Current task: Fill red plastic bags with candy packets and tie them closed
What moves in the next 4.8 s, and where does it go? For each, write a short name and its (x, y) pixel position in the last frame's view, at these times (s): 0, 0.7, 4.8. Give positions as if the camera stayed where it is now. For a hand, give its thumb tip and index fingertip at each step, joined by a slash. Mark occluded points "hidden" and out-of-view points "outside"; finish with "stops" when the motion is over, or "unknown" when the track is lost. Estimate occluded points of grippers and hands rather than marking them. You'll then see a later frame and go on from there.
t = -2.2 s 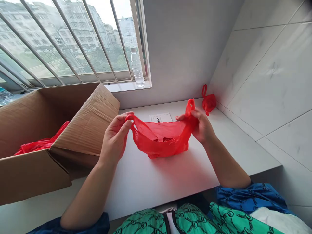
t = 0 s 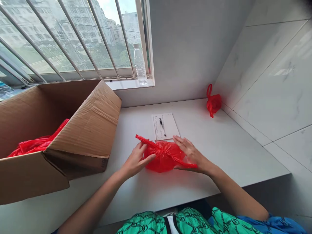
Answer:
red plastic bag of candy: (214, 103) (214, 103) (187, 128)
left hand: (154, 155)/(154, 144) (163, 161)/(164, 146) unknown
right hand: (175, 166)/(173, 138) (162, 165)/(161, 145) (191, 114)/(197, 113)

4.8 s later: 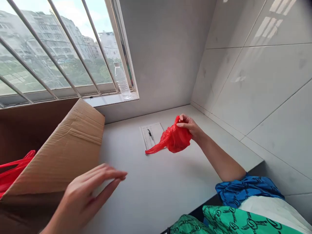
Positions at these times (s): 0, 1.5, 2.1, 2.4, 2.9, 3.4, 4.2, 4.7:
red plastic bag of candy: (175, 138) (154, 167) (156, 164) (155, 169) (161, 166) (154, 162) stops
right hand: (177, 124)/(182, 122) (162, 156)/(162, 158) (175, 158)/(173, 153) (159, 164)/(160, 167) (159, 161)/(172, 165) (158, 160)/(154, 157) (158, 147)/(156, 149) (159, 146)/(155, 150)

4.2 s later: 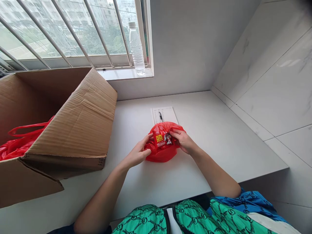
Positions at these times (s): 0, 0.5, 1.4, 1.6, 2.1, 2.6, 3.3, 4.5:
left hand: (149, 151)/(156, 135) (157, 141)/(153, 148) (151, 138)/(149, 141) (150, 138)/(149, 141) (160, 158)/(163, 156) (158, 158)/(160, 159) (149, 160)/(152, 156) (159, 153)/(162, 152)
right hand: (169, 131)/(165, 133) (169, 131)/(165, 134) (170, 132)/(166, 138) (170, 132)/(166, 138) (171, 133)/(167, 134) (174, 152)/(170, 136) (182, 142)/(176, 136) (170, 138)/(173, 137)

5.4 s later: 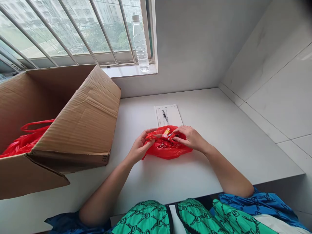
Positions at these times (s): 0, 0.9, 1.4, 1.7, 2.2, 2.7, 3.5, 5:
red plastic bag of candy: (167, 143) (169, 143) (168, 144) (168, 147) (165, 148) (165, 148) (167, 148) (165, 156)
left hand: (155, 139)/(157, 130) (161, 146)/(162, 145) (161, 144)/(162, 142) (161, 140)/(157, 138) (165, 145)/(162, 151) (167, 148)/(168, 154) (141, 163)/(135, 168) (160, 137)/(159, 129)
right hand: (174, 139)/(173, 135) (177, 142)/(173, 135) (178, 137)/(174, 133) (175, 137)/(175, 135) (171, 139)/(172, 144) (169, 141)/(175, 146) (187, 139)/(187, 135) (176, 122)/(168, 133)

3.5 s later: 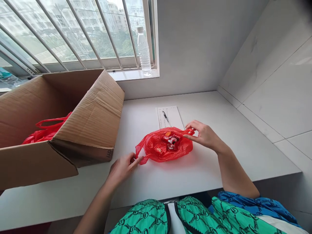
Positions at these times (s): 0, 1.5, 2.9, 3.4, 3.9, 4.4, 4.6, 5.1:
red plastic bag of candy: (167, 145) (164, 149) (161, 152) (160, 156) (161, 157) (168, 163) (168, 165) (134, 139)
left hand: (142, 159)/(137, 164) (161, 132)/(159, 125) (161, 149)/(158, 137) (159, 154)/(159, 140) (160, 154)/(163, 143) (156, 163)/(158, 159) (149, 171)/(151, 164) outside
right hand: (185, 136)/(186, 133) (174, 117)/(167, 128) (163, 160)/(161, 130) (159, 163)/(155, 139) (160, 160)/(157, 140) (168, 163)/(164, 152) (166, 160)/(167, 159) unknown

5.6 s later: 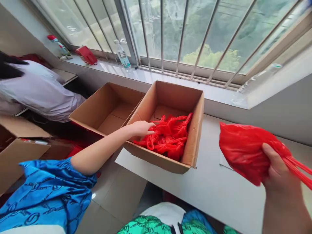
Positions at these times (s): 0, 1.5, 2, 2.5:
right hand: (265, 148)/(269, 145) outside/(178, 217) unknown

